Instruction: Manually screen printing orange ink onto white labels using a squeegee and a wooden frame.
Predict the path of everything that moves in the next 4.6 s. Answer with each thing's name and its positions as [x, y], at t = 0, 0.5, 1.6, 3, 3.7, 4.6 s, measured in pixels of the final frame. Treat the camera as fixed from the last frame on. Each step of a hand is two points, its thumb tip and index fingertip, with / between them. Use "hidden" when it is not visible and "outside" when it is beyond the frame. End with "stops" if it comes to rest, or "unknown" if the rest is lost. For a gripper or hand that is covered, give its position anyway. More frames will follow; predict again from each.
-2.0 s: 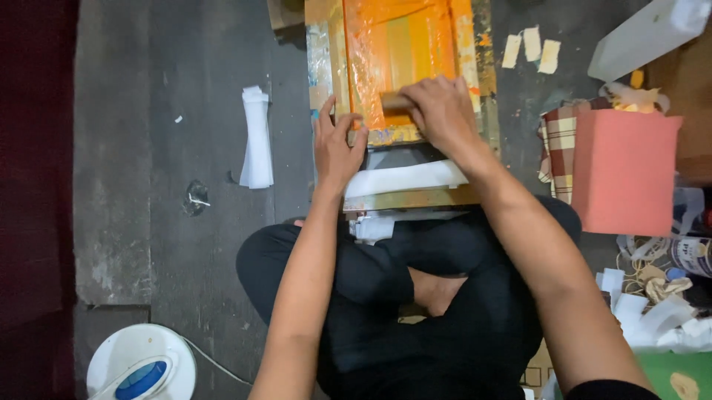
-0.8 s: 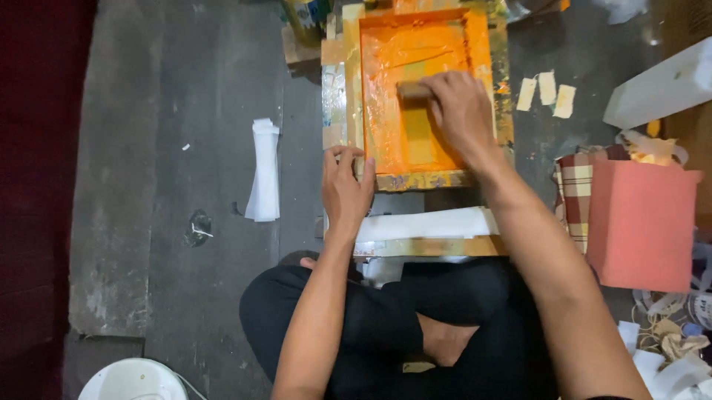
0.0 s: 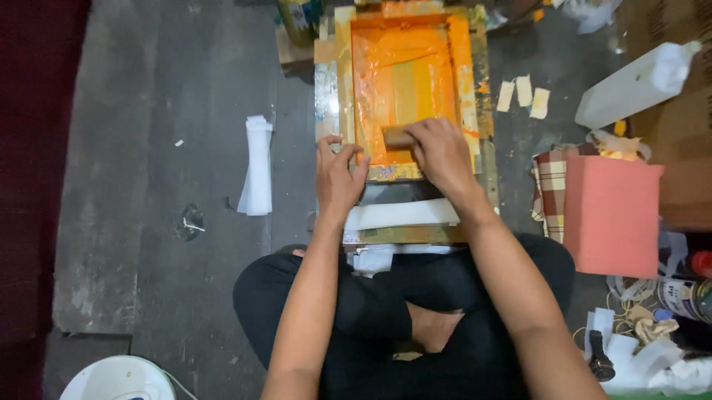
wooden squeegee: [405, 137] [413, 157] [411, 71] [416, 156] [414, 92] [419, 147]
left hand: [369, 160]/[361, 153] [379, 185]/[371, 160] [361, 147]/[353, 127] [369, 177]/[365, 161] [363, 154]/[345, 132] [368, 157]/[348, 125]
right hand: [415, 144]/[404, 133] [424, 163]/[416, 152] [418, 79]/[410, 61] [425, 159]/[423, 159] [423, 100]/[417, 88] [427, 154]/[417, 141]

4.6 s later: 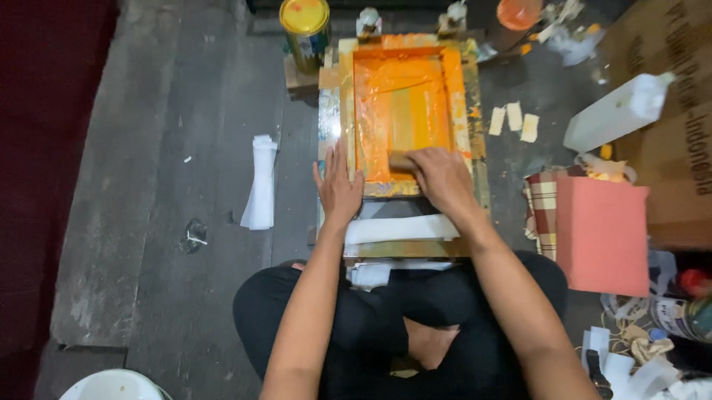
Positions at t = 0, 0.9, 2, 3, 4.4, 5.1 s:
wooden squeegee: [408, 161] [409, 168] [407, 127] [410, 176] [416, 155] [415, 181]
right hand: [416, 169]/[406, 156] [426, 177]/[413, 164] [411, 132]/[401, 123] [425, 186]/[413, 172] [425, 161]/[415, 150] [429, 190]/[418, 176]

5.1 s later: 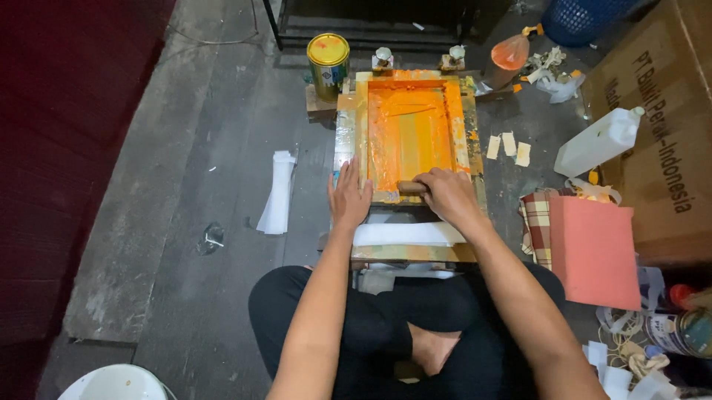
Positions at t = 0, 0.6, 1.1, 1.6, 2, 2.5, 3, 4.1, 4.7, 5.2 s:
wooden squeegee: [415, 187] [411, 124] [411, 96] [416, 159] [420, 183] [419, 138] [412, 94] [426, 189] [457, 187] [473, 164]
left hand: [370, 178]/[356, 156] [367, 174]/[354, 152] [367, 173]/[353, 147] [370, 176]/[357, 152] [372, 177]/[358, 155] [369, 179]/[355, 156] [368, 179]/[355, 152] [382, 201]/[360, 169] [376, 215]/[369, 182] [372, 210]/[365, 180]
right hand: [428, 195]/[417, 182] [423, 148]/[415, 136] [412, 121]/[407, 110] [420, 176]/[414, 168] [426, 191]/[419, 184] [427, 158]/[419, 144] [415, 119]/[410, 106] [431, 193]/[422, 180] [453, 183]/[458, 169] [466, 164]/[484, 158]

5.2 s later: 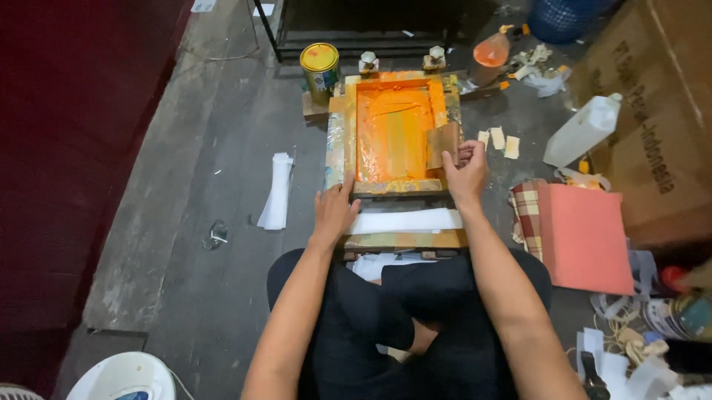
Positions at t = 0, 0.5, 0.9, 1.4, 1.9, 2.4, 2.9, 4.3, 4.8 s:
wooden screen frame with orange ink: [396, 133] [396, 133] [396, 133] [397, 123] [399, 118] [394, 118] [392, 106] [394, 131] [395, 132]
single white label strip: hidden hidden hidden hidden hidden hidden [394, 178] [387, 257] [405, 253]
left hand: [357, 200]/[350, 173] [365, 192]/[361, 174] [363, 190]/[358, 176] [359, 186]/[354, 171] [362, 176]/[354, 159] [360, 166]/[351, 153] [361, 146]/[345, 134] [356, 190]/[361, 175] [355, 184]/[351, 179]
right hand: [445, 153]/[462, 146] [438, 149]/[450, 144] [440, 150]/[452, 144] [453, 154]/[469, 146] [404, 202]/[402, 199] [394, 190]/[407, 192] [398, 194]/[396, 189] [428, 276]/[432, 268] [455, 270]/[454, 261]

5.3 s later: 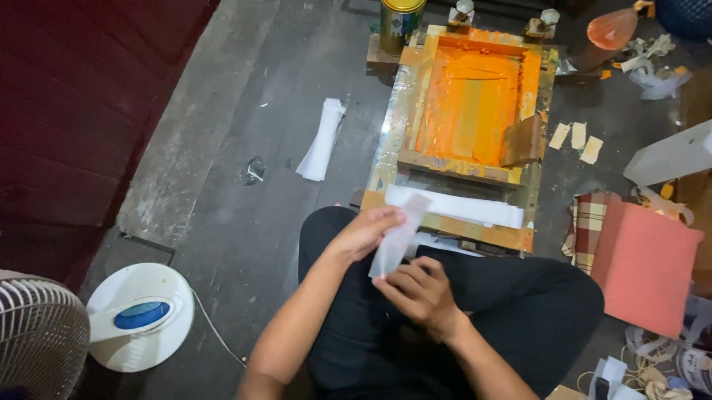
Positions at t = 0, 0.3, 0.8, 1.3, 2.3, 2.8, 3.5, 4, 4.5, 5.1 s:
single white label strip: [400, 234] [348, 167] [320, 159] hidden hidden hidden hidden hidden hidden hidden
stack of white label strips: [323, 140] [323, 140] [323, 140] [328, 149] [326, 160] [327, 159] [330, 146] stops
bunch of loose white labels: [436, 242] [436, 242] [436, 242] [436, 242] [436, 242] [436, 242] [436, 242] [436, 242] [438, 261] [427, 265]
left hand: [398, 218]/[408, 218] [348, 168]/[350, 168] [311, 154]/[310, 153] [323, 154]/[309, 140] [327, 136]/[324, 125] [333, 132]/[328, 118] [353, 174]/[347, 140] [404, 242]/[404, 230] [418, 268]/[408, 260] [394, 274]/[385, 260]
right hand: [384, 284]/[378, 277] [413, 261]/[414, 255] [507, 241]/[507, 237] [502, 243]/[500, 241] [495, 245]/[496, 250] [499, 240]/[497, 246] [502, 245]/[497, 253] [484, 266]/[491, 262] [480, 270]/[476, 265] [442, 250]/[441, 255]

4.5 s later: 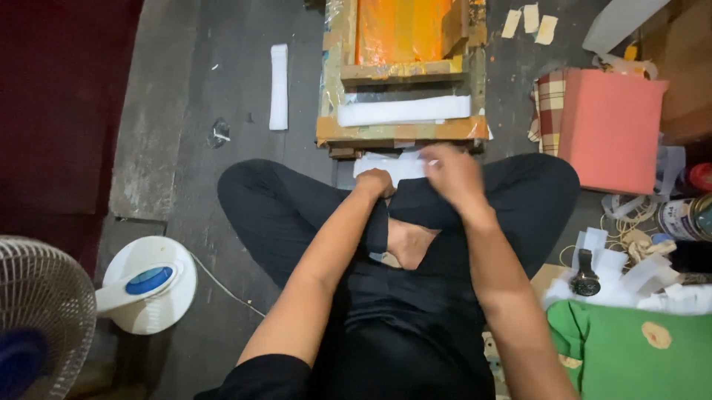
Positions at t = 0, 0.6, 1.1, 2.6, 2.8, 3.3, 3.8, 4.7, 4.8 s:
bunch of loose white labels: [393, 167] [379, 169] [379, 166] [387, 172] [389, 174] [389, 168] [385, 160] [380, 166] [381, 165]
left hand: [389, 186]/[380, 182] [361, 193]/[352, 183] [364, 181]/[357, 171] [373, 187]/[386, 157] [377, 185]/[383, 167] [373, 167]/[374, 170] [370, 159]/[373, 167] [369, 170]/[374, 163] [370, 168]/[373, 166]
right hand: [425, 161]/[421, 156] [407, 162]/[408, 168] [412, 168]/[412, 166] [392, 191]/[402, 175] [391, 189]/[404, 178] [394, 178]/[401, 171] [393, 169]/[393, 162] [389, 178]/[390, 162] [391, 177]/[391, 164]

